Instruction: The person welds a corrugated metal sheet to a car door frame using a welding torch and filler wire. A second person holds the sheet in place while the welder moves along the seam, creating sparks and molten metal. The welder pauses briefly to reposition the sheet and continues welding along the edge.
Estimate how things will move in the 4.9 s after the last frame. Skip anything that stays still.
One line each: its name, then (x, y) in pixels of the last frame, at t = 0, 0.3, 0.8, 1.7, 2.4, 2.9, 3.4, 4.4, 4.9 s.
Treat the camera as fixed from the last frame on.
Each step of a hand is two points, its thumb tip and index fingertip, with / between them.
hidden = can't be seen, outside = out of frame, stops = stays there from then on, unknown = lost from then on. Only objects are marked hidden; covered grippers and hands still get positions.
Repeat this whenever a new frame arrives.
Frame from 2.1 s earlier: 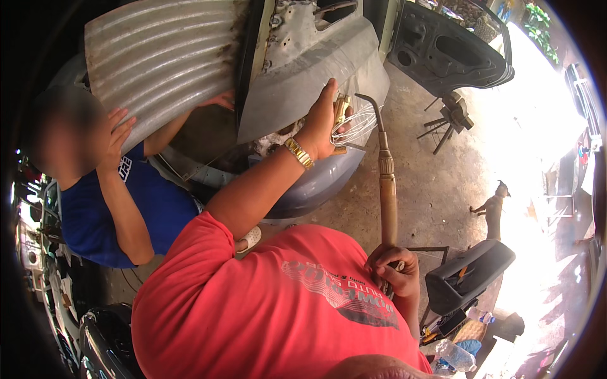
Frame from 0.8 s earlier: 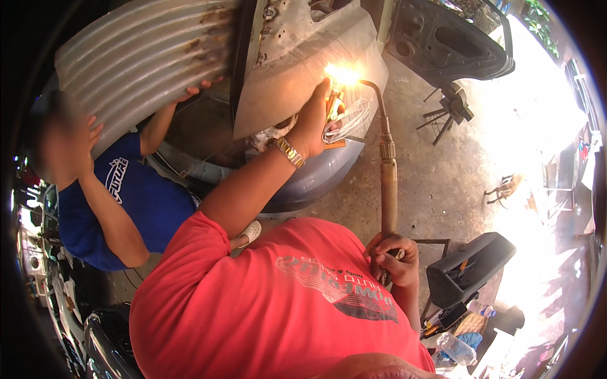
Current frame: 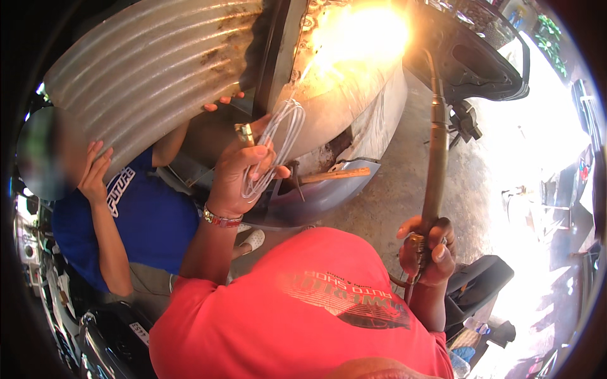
brass welding torch: (438, 147) (368, 130) (346, 125) (352, 125) (351, 121) (352, 126) (351, 123) stops
coiled filler wire: (275, 147) (258, 126) (269, 131) (276, 131) (274, 123) (274, 130) (273, 127) stops
gold lighter: (246, 135) (232, 113) (244, 123) (254, 125) (253, 117) (251, 124) (250, 121) stops
left hand: (265, 147)/(280, 115) (244, 122)/(260, 94) (257, 131)/(267, 104) (266, 134)/(273, 105) (264, 128)/(271, 99) (263, 134)/(270, 105) (263, 132)/(269, 101) (263, 130)/(271, 100) (263, 127)/(271, 99)
right hand: (442, 245)/(431, 243) (372, 224)/(375, 228) (355, 217)/(367, 221) (359, 216)/(378, 214) (358, 212)/(378, 210) (360, 218)/(380, 217) (359, 215)/(379, 213) stops

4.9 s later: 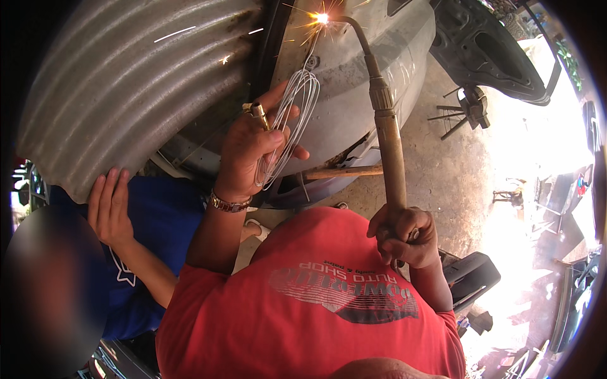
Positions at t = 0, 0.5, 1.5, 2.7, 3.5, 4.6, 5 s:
gold lighter: (258, 115) (258, 116) (258, 115) (256, 108) (248, 105) stops
left hand: (277, 134)/(286, 87) (277, 136)/(284, 89) (276, 133)/(286, 86) (274, 128)/(285, 80) (263, 124)/(278, 80) (262, 123)/(279, 80) unknown

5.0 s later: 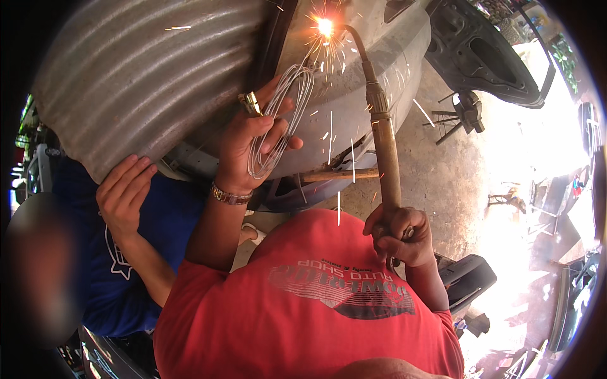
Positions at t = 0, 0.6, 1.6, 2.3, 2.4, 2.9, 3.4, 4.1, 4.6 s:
brass welding torch: (383, 132) (386, 131) (389, 162) (374, 159) (374, 159) (376, 158) (431, 172) (461, 216) (460, 207)
coiled filler wire: (283, 118) (283, 116) (278, 156) (282, 151) (281, 151) (281, 153) (360, 169) (413, 204) (344, 149)
gold lighter: (250, 103) (250, 101) (247, 149) (252, 142) (251, 142) (253, 143) (343, 178) (401, 210) (342, 159)
right hand: (381, 241)/(399, 242) (385, 243)/(403, 244) (395, 261)/(412, 258) (379, 253)/(398, 251) (379, 253)/(398, 251) (381, 253)/(400, 250) (394, 269)/(405, 271) (417, 281)/(427, 284) (422, 277)/(431, 280)

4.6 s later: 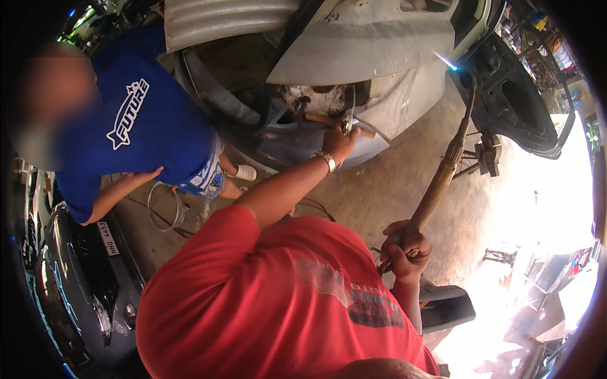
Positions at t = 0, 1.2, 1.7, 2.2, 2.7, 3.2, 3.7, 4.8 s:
brass welding torch: (445, 172) (443, 171) (448, 166) (445, 163) (444, 163) (441, 159) (445, 160) (362, 98)
coiled filler wire: (349, 118) (277, 49) (275, 49) (278, 52) (281, 50) (282, 53) (288, 133) (280, 69)
gold lighter: (345, 127) (263, 55) (261, 56) (263, 60) (266, 57) (271, 60) (275, 137) (269, 48)
wooden-handled hammer: (330, 121) (303, 25) (301, 27) (303, 30) (304, 28) (306, 29) (320, 116) (298, 126)
left hand: (357, 131)/(346, 122) (270, 47)/(290, 30) (268, 46)/(289, 29) (269, 49)/(289, 30) (274, 46)/(295, 30) (274, 53)/(294, 34) (274, 125)/(302, 111) (281, 52)/(298, 51)
right hand: (391, 246)/(401, 253) (382, 240)/(393, 247) (381, 238)/(390, 245) (381, 239)/(390, 245) (380, 240)/(390, 247) (380, 237)/(391, 244) (379, 241)/(388, 247) (335, 181)/(351, 187)

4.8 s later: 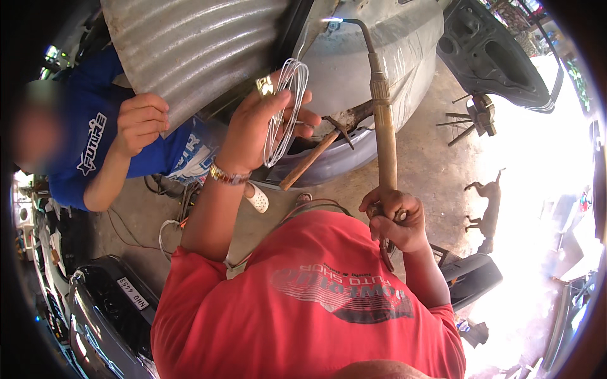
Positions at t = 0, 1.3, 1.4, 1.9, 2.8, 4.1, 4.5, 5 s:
brass welding torch: (383, 123) (376, 119) stops
coiled filler wire: (286, 110) (302, 103) stops
gold lighter: (265, 86) (283, 77) (283, 78) (283, 77) (284, 74) (282, 77) (282, 74) (284, 73)
left hand: (285, 91)/(298, 80) (301, 80)/(315, 70) (301, 80)/(315, 70) (301, 81)/(313, 68) (301, 77)/(313, 65) (300, 82)/(312, 67) (299, 78)/(311, 66) (302, 76)/(314, 65)
right hand: (375, 220)/(391, 223) (369, 214)/(385, 215) (370, 214)/(385, 215) (371, 214)/(386, 215) (370, 211)/(384, 213) (369, 217)/(385, 221) (368, 214)/(383, 216) (371, 212)/(386, 214)

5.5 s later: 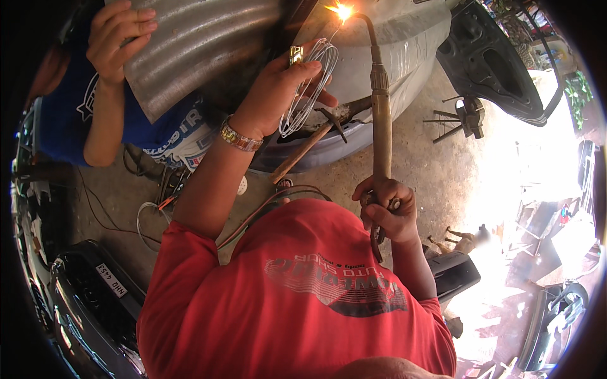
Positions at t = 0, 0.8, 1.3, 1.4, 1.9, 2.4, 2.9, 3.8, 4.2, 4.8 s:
brass welding torch: (381, 114) (383, 116) (383, 118) (383, 117) (404, 120) (389, 114) stops
left hand: (318, 63)/(326, 51) (320, 67)/(328, 51) (322, 66)/(328, 56) (321, 64)/(328, 55) (316, 66)/(328, 54) (316, 63)/(326, 61) (318, 59)/(328, 64) (315, 59)/(325, 58) stops
right hand: (369, 207)/(383, 211) (370, 210)/(384, 213) (371, 211)/(385, 214) (371, 211)/(385, 213) (397, 220)/(401, 217) (392, 207)/(397, 205) stops

